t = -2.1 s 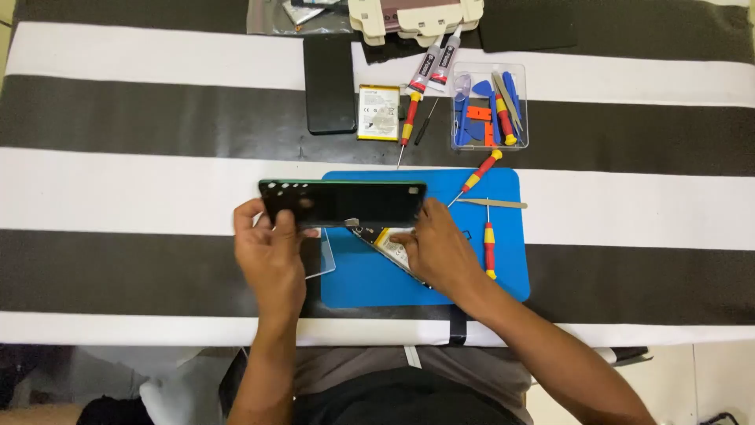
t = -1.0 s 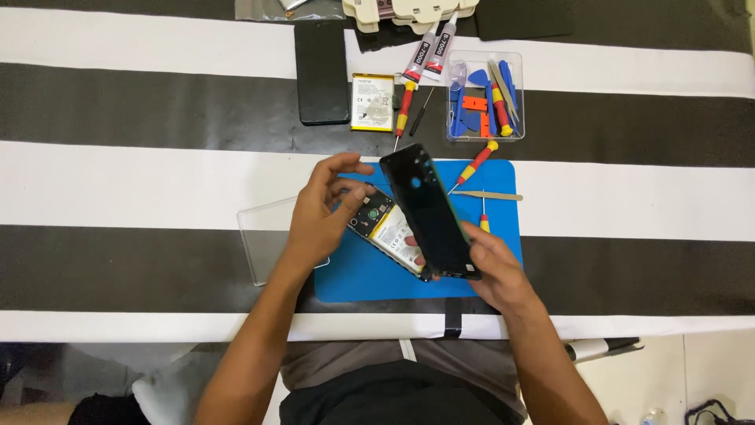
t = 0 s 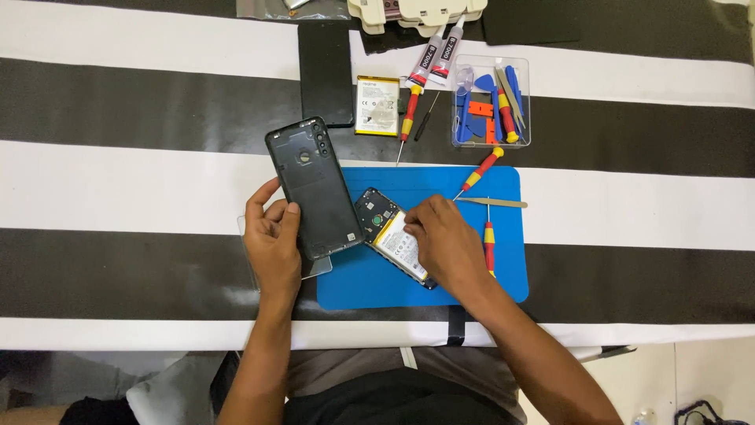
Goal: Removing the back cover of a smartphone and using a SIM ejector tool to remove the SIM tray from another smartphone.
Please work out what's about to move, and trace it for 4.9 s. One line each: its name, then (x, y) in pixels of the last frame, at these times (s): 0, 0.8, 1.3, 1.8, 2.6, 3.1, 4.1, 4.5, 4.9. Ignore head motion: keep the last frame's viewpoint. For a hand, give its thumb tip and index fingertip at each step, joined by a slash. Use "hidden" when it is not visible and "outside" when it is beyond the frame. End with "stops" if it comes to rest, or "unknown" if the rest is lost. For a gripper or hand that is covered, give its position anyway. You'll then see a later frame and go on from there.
green phone back cover: (314, 189) (307, 189) (313, 188) (379, 212) (390, 243) (359, 318) (401, 240) (397, 239) (395, 238)
small white SIM card: (409, 209) (410, 183) stops
black SIM tray: (464, 237) (464, 237) (442, 204) (418, 170) stops
left hand: (293, 207)/(278, 184) (288, 207)/(272, 183) (290, 211)/(275, 187) (359, 240)/(324, 200) (347, 200)/(367, 212) (313, 282)/(341, 261) (339, 229)/(347, 212) (339, 229)/(349, 211) (345, 235)/(365, 222)
right hand: (406, 225)/(407, 221) (468, 223)/(454, 210) (470, 236)/(464, 232) (431, 186)/(427, 164) (430, 256)/(405, 231) (403, 372)/(374, 321) (414, 281)/(421, 241) (409, 280)/(416, 240) (407, 280)/(413, 239)

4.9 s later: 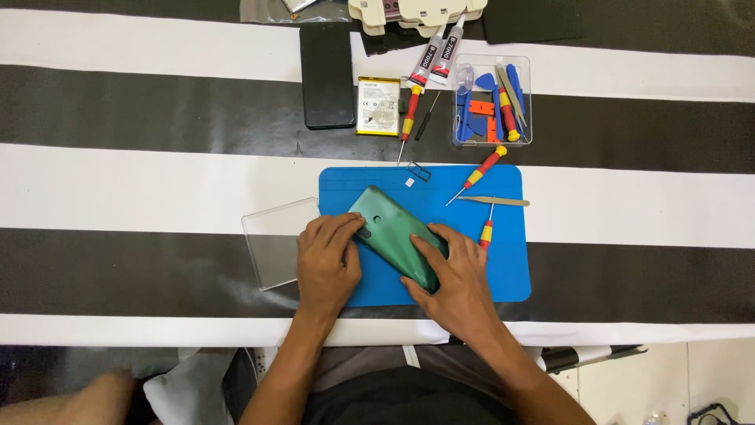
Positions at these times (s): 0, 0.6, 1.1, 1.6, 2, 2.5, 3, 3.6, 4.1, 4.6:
green phone back cover: (394, 236) (440, 200) (447, 199) (399, 234) (396, 237) (396, 233) (398, 237) (398, 238) (391, 245) (366, 228)
smartphone body with battery: (399, 239) (399, 239) (399, 239) (399, 239) hidden hidden hidden hidden (374, 257) (365, 231)
left hand: (345, 233)/(365, 221) (358, 254)/(379, 236) (382, 275)/(399, 258) (378, 294)/(395, 261) (369, 282)/(388, 254) (389, 281)/(405, 245) (409, 277)/(412, 247) (396, 297)/(360, 254) (415, 253)/(388, 215) (395, 228)/(368, 216)
right hand: (407, 278)/(412, 238) (451, 249)/(463, 208) (459, 248)/(469, 209) (412, 279)/(421, 238) (405, 281)/(412, 243) (409, 280)/(410, 246) (415, 302)/(444, 250) (412, 288)/(440, 229) (418, 304)/(427, 246) (413, 285)/(411, 255)

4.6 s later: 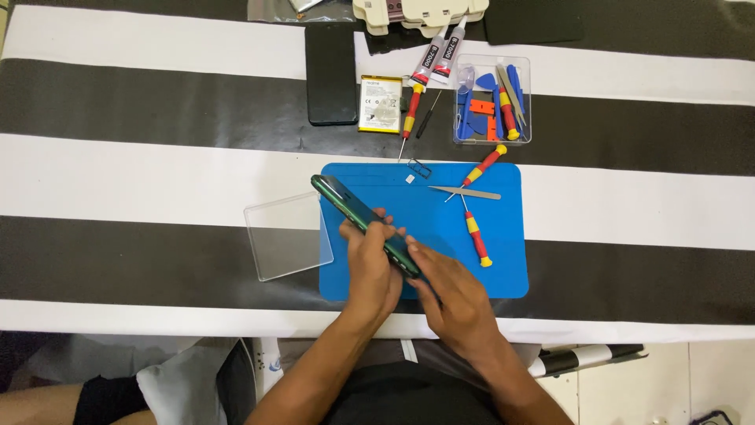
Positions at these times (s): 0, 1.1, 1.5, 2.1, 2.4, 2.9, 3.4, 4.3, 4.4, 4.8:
green phone back cover: (366, 222) (373, 206) (381, 210) (414, 218) (419, 231) (425, 200) (429, 223) (428, 224) (423, 218) (395, 208)
smartphone body with battery: (365, 226) (371, 207) (379, 211) (414, 221) (419, 233) (424, 219) (428, 231) (427, 229) (422, 223) (389, 216)
left hand: (394, 223)/(368, 212) (402, 201)/(372, 199) (412, 248)/(386, 230) (441, 256)/(405, 244) (374, 201)/(399, 191) (392, 213)/(399, 197) (394, 232)/(404, 217) (393, 224)/(403, 224) (387, 214)/(399, 215) (330, 189)/(338, 188)
right hand: (410, 278)/(408, 249) (412, 254)/(409, 231) (418, 243)/(417, 210) (432, 227)/(431, 201) (443, 219)/(434, 197) (452, 214)/(444, 189) (453, 227)/(443, 206) (448, 228)/(435, 210) (439, 225)/(429, 202) (426, 252)/(415, 216)

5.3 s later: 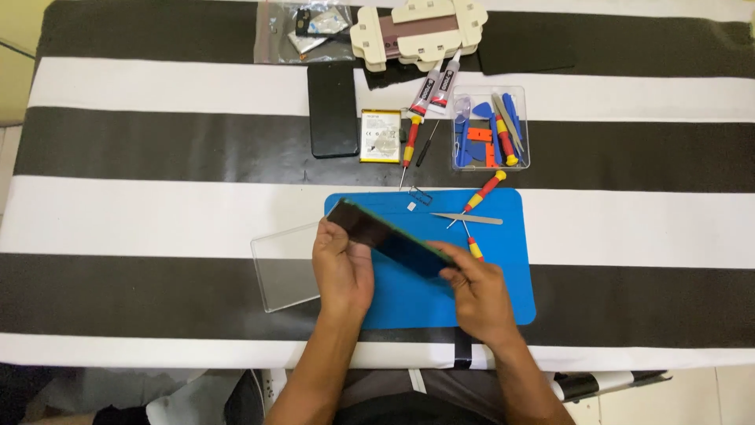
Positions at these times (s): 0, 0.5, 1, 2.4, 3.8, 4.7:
green phone back cover: (398, 231) (399, 225) (395, 224) (384, 260) (398, 271) (399, 271)
smartphone body with battery: (393, 238) (397, 226) (390, 235) hidden (398, 277) (405, 264)
left hand: (330, 223)/(338, 209) (393, 242)/(397, 232) (394, 254)/(405, 251) (394, 261)/(375, 212) (374, 277)/(376, 261) (397, 265)/(393, 265)
right hand: (449, 269)/(432, 244) (443, 260)/(442, 240) (416, 273)/(426, 243) (428, 339)/(423, 300) (453, 294)/(442, 278) (440, 286)/(447, 254)

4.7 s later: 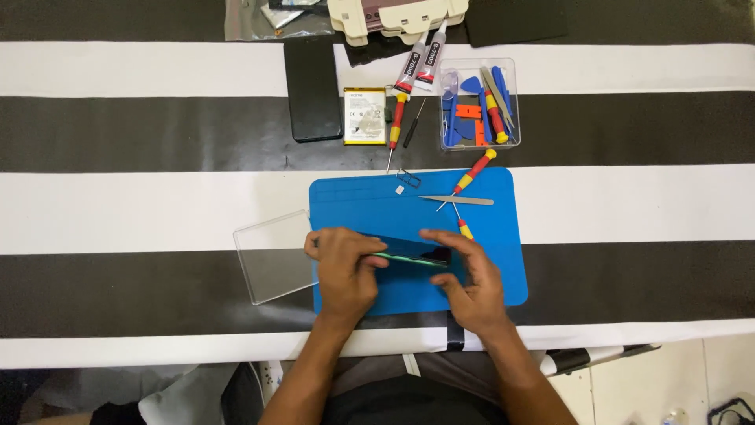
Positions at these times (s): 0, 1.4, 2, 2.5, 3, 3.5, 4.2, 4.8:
green phone back cover: (389, 257) (386, 283) (377, 281) (363, 268) (370, 258) (366, 252) (383, 251) (393, 253)
smartphone body with battery: (395, 250) (386, 279) (380, 276) (367, 264) (370, 255) (366, 247) (385, 254) (397, 249)
left hand: (387, 251)/(383, 252) (363, 286)/(380, 274) (356, 284)/(369, 273) (314, 256)/(336, 258) (364, 268)/(373, 254) (380, 258)/(367, 234) (380, 248)/(377, 243) (397, 247)/(394, 247)
right hand: (432, 271)/(438, 239) (402, 291)/(393, 273) (406, 309)/(386, 267) (383, 272)/(374, 244) (377, 263)/(374, 237) (382, 256)/(381, 238) (410, 268)/(398, 239) (414, 268)/(407, 237)

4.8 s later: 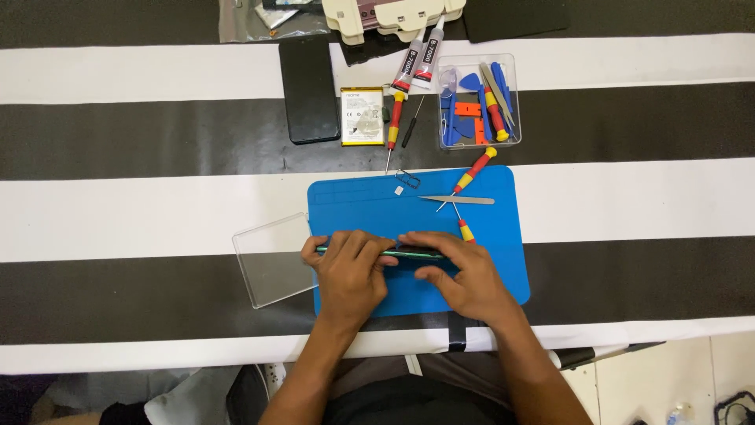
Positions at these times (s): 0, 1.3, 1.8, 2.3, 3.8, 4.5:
green phone back cover: (393, 254) (422, 290) (436, 319) (430, 311) (370, 274) (359, 271)
smartphone body with battery: (396, 250) (426, 277) (427, 299) (418, 284) (371, 267) (361, 265)
left hand: (396, 248)/(394, 248) (401, 280)/(414, 274) (379, 273)/(404, 281) (403, 332)/(408, 280) (354, 272)/(358, 261) (347, 264)/(344, 258)
right hand: (414, 268)/(406, 238) (491, 283)/(471, 262) (466, 341)/(452, 298) (449, 321)/(440, 290) (390, 273)/(393, 265) (367, 293)/(375, 243)

